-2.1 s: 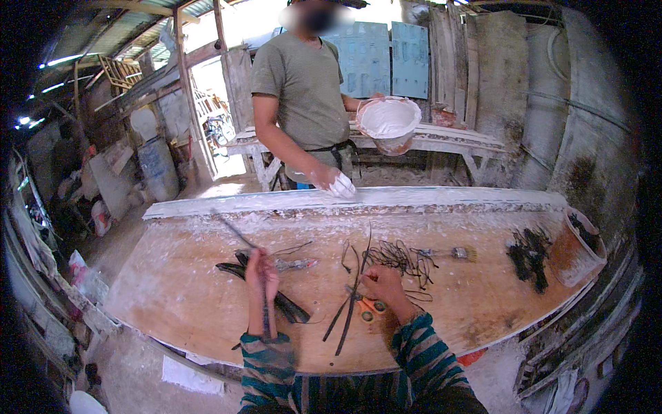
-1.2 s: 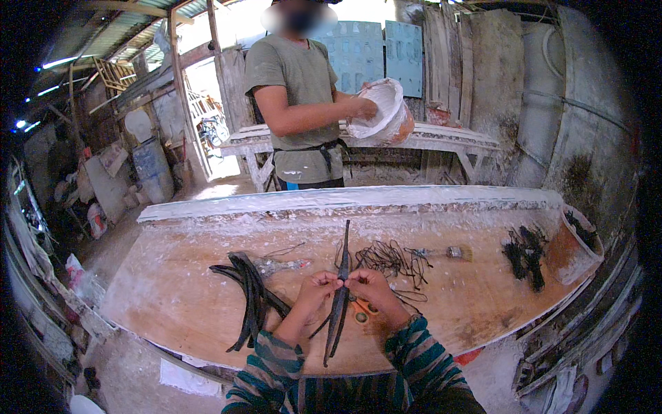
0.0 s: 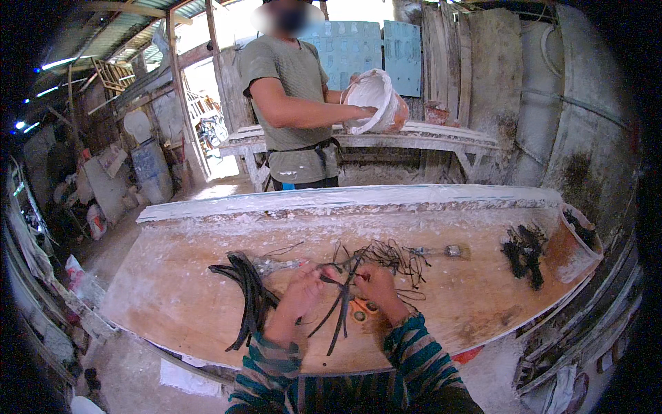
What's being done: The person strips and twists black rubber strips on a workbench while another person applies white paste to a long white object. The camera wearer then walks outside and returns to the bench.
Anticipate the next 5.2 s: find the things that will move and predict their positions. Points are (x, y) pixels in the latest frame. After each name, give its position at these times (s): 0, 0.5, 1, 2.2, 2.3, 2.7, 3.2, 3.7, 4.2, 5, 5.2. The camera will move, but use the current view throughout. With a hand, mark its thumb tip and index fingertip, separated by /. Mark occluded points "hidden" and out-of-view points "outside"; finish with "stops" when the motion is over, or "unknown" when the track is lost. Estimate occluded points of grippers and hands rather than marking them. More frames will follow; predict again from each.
black rubber strip: (331, 280) (229, 272) (298, 269) (321, 269) (319, 270) (322, 265) (344, 258) (319, 268) (340, 276) stops
left hand: (315, 272)/(321, 272) (210, 264)/(212, 258) (298, 264)/(299, 266) (288, 260)/(289, 252) (282, 255)/(284, 250) (274, 253)/(277, 252) (309, 270)/(308, 267) (317, 274)/(315, 272) (338, 281)/(341, 279) (337, 279)/(340, 280) (333, 277)/(335, 279)
right hand: (357, 279)/(363, 277) (369, 272)/(376, 272) (360, 275)/(361, 271) (360, 286)/(354, 283) (360, 293)/(354, 288) (365, 275)/(360, 276) (402, 250)/(396, 246) (397, 251)/(394, 249) (347, 281)/(345, 282) stops

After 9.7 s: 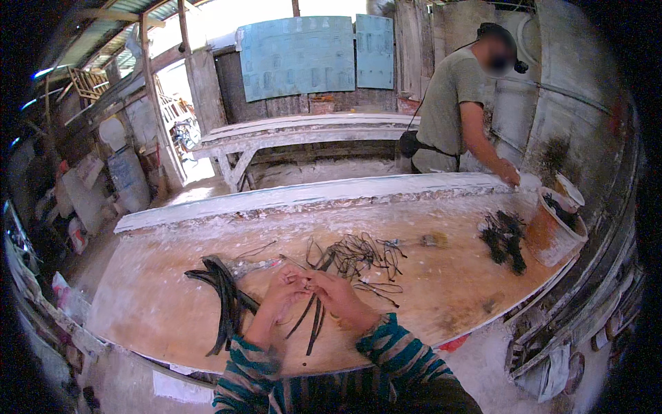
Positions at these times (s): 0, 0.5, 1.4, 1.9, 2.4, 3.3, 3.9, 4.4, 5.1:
left hand: (305, 280)/(302, 274) (305, 281)/(302, 269) (312, 282)/(309, 279) (314, 286)/(312, 284) (313, 281)/(305, 275) (314, 279)/(308, 266) (314, 281)/(306, 266) (313, 281)/(307, 266) (314, 278)/(313, 275)
right hand: (316, 290)/(308, 281) (317, 282)/(313, 277) (318, 277)/(318, 277) (321, 274)/(320, 276) (319, 274)/(318, 273) (320, 277)/(318, 277) (318, 278)/(317, 278) (318, 279)/(316, 279) (322, 275)/(320, 277)

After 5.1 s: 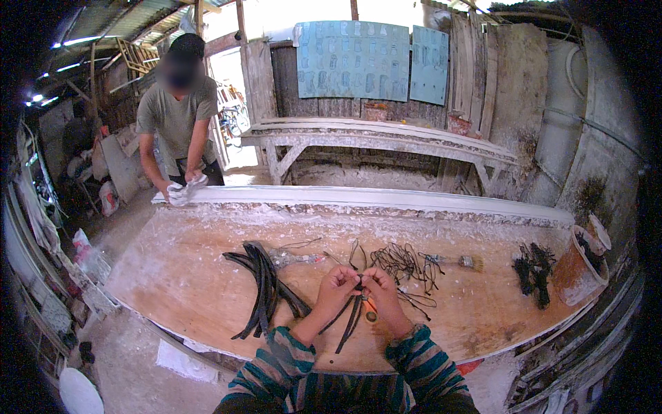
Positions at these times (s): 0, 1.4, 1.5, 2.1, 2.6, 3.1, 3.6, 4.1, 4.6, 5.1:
black rubber strip: (359, 280) (359, 288) (359, 287) (359, 289) (362, 296) (360, 291) (362, 290) (359, 284) (354, 279) (350, 277)

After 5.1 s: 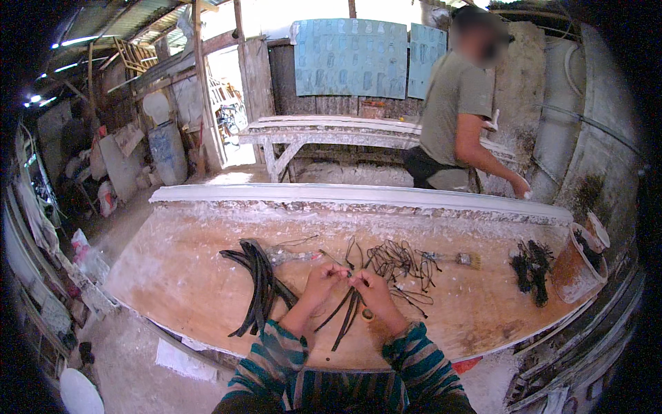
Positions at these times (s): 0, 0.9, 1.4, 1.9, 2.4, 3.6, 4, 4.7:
black rubber strip: (348, 274) (339, 277) (342, 280) (351, 277) (360, 280) (347, 265) (365, 278) (347, 266)
left hand: (345, 273)/(347, 272) (346, 282)/(348, 278) (338, 278)/(338, 277) (340, 268)/(343, 262) (359, 287)/(360, 272) (337, 269)/(333, 274) (360, 297)/(357, 301) (334, 268)/(331, 266)
right hand: (353, 279)/(354, 284) (349, 283)/(353, 287) (346, 286)/(351, 289) (348, 283)/(350, 284) (361, 274)/(363, 274) (360, 274)/(359, 269) (376, 269)/(376, 260) (368, 271)/(369, 271)

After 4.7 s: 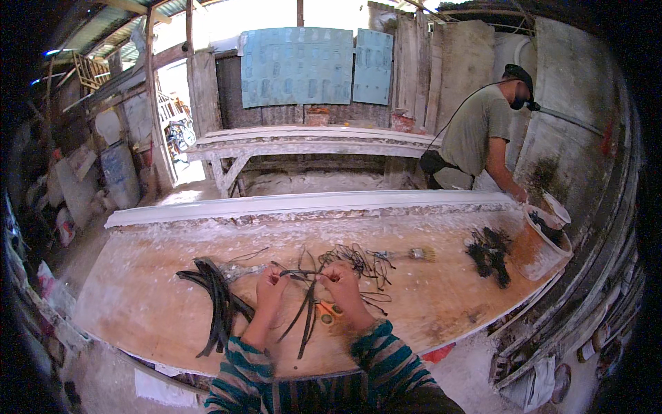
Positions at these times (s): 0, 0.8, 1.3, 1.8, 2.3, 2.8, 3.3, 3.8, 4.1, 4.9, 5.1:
black rubber strip: (300, 274) (295, 284) (311, 286) (308, 279) (287, 286) (306, 282) (317, 284) (296, 282) (293, 286) (322, 284) (312, 278)
left hand: (288, 278)/(285, 277) (284, 276)/(284, 274) (302, 293)/(306, 291) (301, 287)/(298, 287) (281, 276)/(279, 276) (299, 284)/(297, 285) (312, 299)/(310, 303) (284, 273)/(282, 271) (287, 276)/(285, 273) (316, 301)/(316, 302) (301, 284)/(299, 286)
right hand: (321, 277)/(323, 277) (305, 301)/(307, 299) (323, 280)/(326, 276) (327, 273)/(326, 272) (302, 301)/(296, 298) (313, 287)/(318, 285) (327, 276)/(323, 266) (308, 297)/(307, 296) (305, 304)/(302, 302) (332, 272)/(332, 265) (322, 279)/(323, 276)

